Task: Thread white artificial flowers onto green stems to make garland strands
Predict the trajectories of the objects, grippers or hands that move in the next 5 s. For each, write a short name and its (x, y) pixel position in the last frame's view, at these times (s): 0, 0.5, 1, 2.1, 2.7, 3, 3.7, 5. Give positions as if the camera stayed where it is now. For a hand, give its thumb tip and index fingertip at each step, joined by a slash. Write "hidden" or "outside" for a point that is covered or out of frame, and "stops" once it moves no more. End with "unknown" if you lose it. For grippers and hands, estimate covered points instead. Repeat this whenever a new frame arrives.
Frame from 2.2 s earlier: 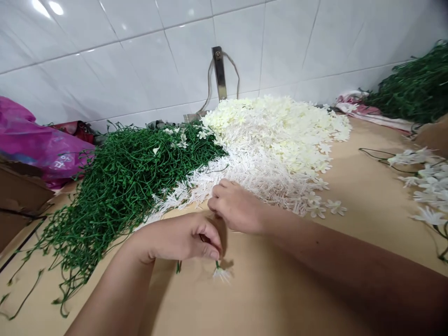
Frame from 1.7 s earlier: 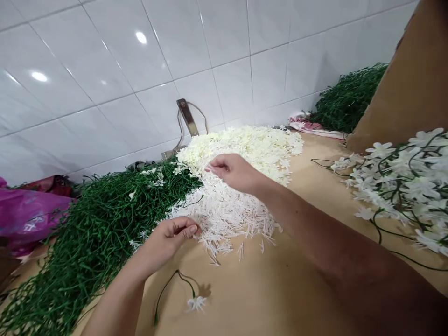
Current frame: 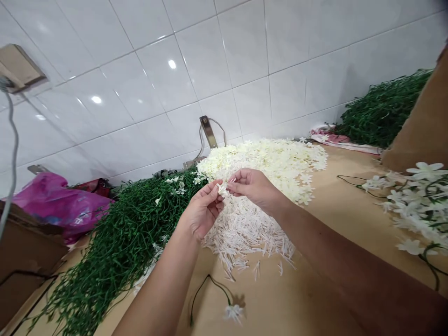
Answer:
white spiky flower center: (231, 182) (216, 201) (217, 200) (218, 198) (222, 195) (221, 195) (221, 200) (225, 196)
cream flower petal piece: (223, 189) (208, 204) (210, 202) (213, 200) (212, 204) (214, 205) (214, 202) (210, 198)
left hand: (222, 187)/(221, 182) (210, 195)/(210, 201) (210, 200)/(213, 193) (215, 202)/(213, 206) (213, 199)/(207, 207) (216, 198)/(211, 210) (216, 202)/(215, 206) (210, 200)/(208, 203)
right hand: (227, 185)/(232, 184) (212, 203)/(218, 203) (211, 202)/(218, 203) (217, 202)/(220, 201) (218, 198)/(221, 198) (217, 198)/(221, 199) (219, 201)/(222, 201) (221, 197)/(225, 197)

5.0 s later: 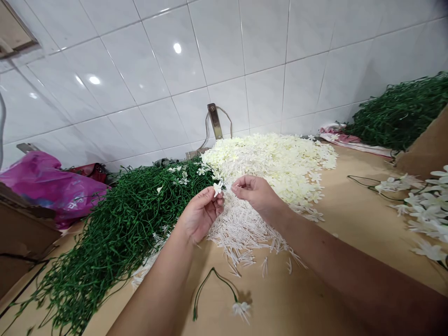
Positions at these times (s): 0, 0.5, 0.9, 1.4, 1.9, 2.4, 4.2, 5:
green forked stem with a white flower: (214, 270) (214, 270) (214, 270) (214, 270) (214, 270) (214, 270) (246, 279) (196, 255)
white spiky flower center: (234, 188) (225, 192) (224, 191) (222, 191) (224, 193) (222, 192) (222, 196) (217, 210)
cream flower petal piece: (218, 189) (221, 192) (220, 192) (218, 195) (221, 195) (221, 195) (221, 200) (215, 214)
left hand: (219, 191)/(216, 194) (221, 191)/(223, 196) (223, 193)/(222, 198) (221, 195)/(222, 197) (224, 196)/(223, 199) (223, 194)/(221, 193) (232, 307)/(241, 317) (207, 220)/(213, 227)
right hand: (231, 188)/(234, 189) (224, 193)/(228, 197) (223, 193)/(227, 195) (225, 194)/(225, 195) (231, 194)/(228, 198) (228, 195)/(228, 197) (216, 203)/(222, 201) (213, 214)/(220, 215)

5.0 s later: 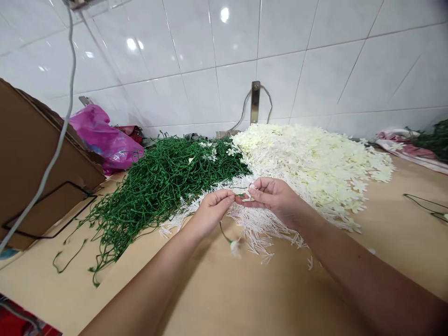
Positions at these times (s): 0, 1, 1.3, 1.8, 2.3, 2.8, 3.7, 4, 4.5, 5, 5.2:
green forked stem with a white flower: (221, 224) (215, 224) (216, 224) (221, 227) (220, 230) (218, 229) (221, 227) (221, 227) (227, 229) outside hidden
white spiky flower center: (251, 189) (248, 192) (247, 193) (241, 199) (239, 203) (240, 196) (238, 200) (238, 201) (238, 204) hidden hidden
cream flower petal piece: (249, 192) (245, 195) (245, 197) (237, 203) (235, 207) (238, 199) (236, 203) (235, 206) (235, 204) hidden hidden
left hand: (240, 196)/(242, 204) (233, 194)/(236, 204) (235, 194)/(238, 205) (242, 202)/(236, 214) (244, 210)/(234, 220) (239, 199)/(237, 216) (239, 197)/(232, 214) (240, 198)/(230, 214) (244, 202)/(232, 217) (227, 192)/(229, 200) (229, 195)/(231, 203)
right hand: (247, 191)/(253, 195) (245, 195)/(250, 199) (244, 195)/(249, 200) (237, 205)/(244, 204) (234, 213)/(244, 213) (238, 201)/(243, 204) (237, 205)/(242, 203) (236, 208)/(243, 205) (234, 206)/(244, 203) outside unknown

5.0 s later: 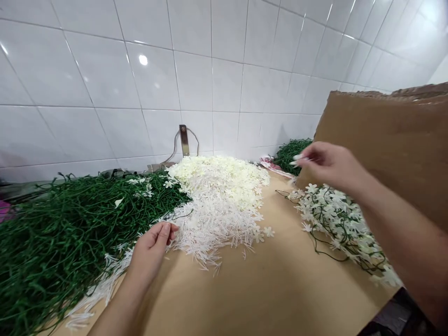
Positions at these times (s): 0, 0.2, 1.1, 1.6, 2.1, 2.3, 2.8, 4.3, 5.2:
green forked stem with a white flower: (294, 166) (339, 155) hidden hidden hidden hidden hidden hidden hidden
white spiky flower center: (298, 159) (353, 150) hidden hidden hidden hidden hidden hidden hidden
cream flower petal piece: (296, 161) (350, 152) hidden hidden hidden hidden hidden hidden hidden
green forked stem: (183, 216) (183, 216) (185, 214) (167, 220) (163, 249) (174, 263) (180, 270) (173, 288) (173, 288)
white spiky flower center: hidden hidden hidden hidden hidden hidden hidden (200, 190) (184, 206)
left hand: (173, 223)/(175, 231) (176, 226)/(178, 233) (170, 231)/(172, 235) (164, 217)/(173, 224) (167, 229)/(173, 233) (185, 247)/(189, 258) (188, 253)/(196, 258) (196, 220)/(197, 220) (182, 210)/(179, 209)
right hand: (285, 165)/(288, 166) (351, 151)/(353, 148) (189, 215)/(190, 210) (181, 212)/(175, 217) (195, 218)/(197, 219) (200, 225)/(199, 221) (201, 224)/(198, 221) (205, 190)/(197, 194) (188, 207)/(185, 209)

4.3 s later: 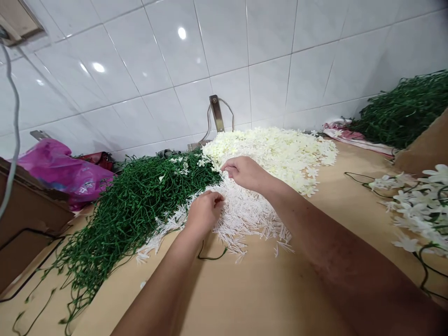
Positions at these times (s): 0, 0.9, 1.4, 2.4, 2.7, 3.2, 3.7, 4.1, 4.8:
green forked stem: (202, 256) (202, 256) (202, 256) (202, 256) (202, 256) (202, 256) (199, 244) (199, 209) (197, 210)
white spiky flower center: (224, 171) (207, 188) (205, 190) (202, 190) (203, 190) (205, 188) (204, 198) (203, 198) (199, 196)
white flower petal piece: hidden (203, 190) (201, 194) (199, 192) (199, 193) (202, 191) (203, 201) (201, 201) (197, 199)
left hand: (221, 202)/(224, 201) (205, 191)/(203, 189) (205, 191)/(204, 191) (202, 191)/(200, 193) (202, 192)/(201, 194) (204, 193)/(203, 195) (210, 232)/(210, 231) (199, 210)/(199, 209) (199, 204)/(197, 209)
right hand: (229, 172)/(222, 175) (211, 189)/(208, 191) (208, 191)/(207, 194) (201, 196)/(200, 193) (201, 194)/(204, 191) (205, 190)/(208, 191) (202, 205)/(206, 202) (202, 205)/(208, 202) (199, 202)/(206, 200)

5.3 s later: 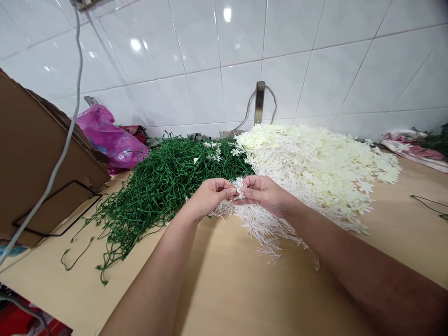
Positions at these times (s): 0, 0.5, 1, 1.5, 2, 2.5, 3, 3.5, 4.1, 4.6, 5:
green forked stem: (228, 198) (220, 215) (222, 215) (221, 217) (232, 185) (207, 174) (222, 238) (226, 240) stops
white spiky flower center: (240, 186) (240, 190) (243, 186) (244, 188) (243, 217) (241, 250) (239, 293) (239, 288) stops
white flower petal piece: (239, 189) (240, 194) (243, 190) (243, 191) (242, 218) (240, 249) (238, 289) (238, 283) stops
white spiky flower center: hidden hidden hidden hidden hidden hidden hidden (265, 174) (281, 163) (299, 153) (352, 119)
left hand: (238, 190)/(235, 195) (238, 194)/(236, 197) (240, 191)/(239, 196) (240, 190)/(239, 197) (234, 175)/(238, 179) (208, 168)/(206, 168) (241, 241)/(240, 243) (229, 196)/(226, 202) (216, 196)/(219, 191) (218, 185)/(219, 185) (254, 176)/(252, 174)
right hand: (240, 191)/(245, 192) (239, 195)/(244, 193) (241, 193)/(247, 192) (242, 195)/(245, 193) (250, 178)/(258, 178) (247, 196)/(250, 194) (258, 201)/(258, 203) (266, 178)/(266, 179) (277, 168)/(275, 163) (302, 154)/(301, 155) (350, 122)/(349, 127)

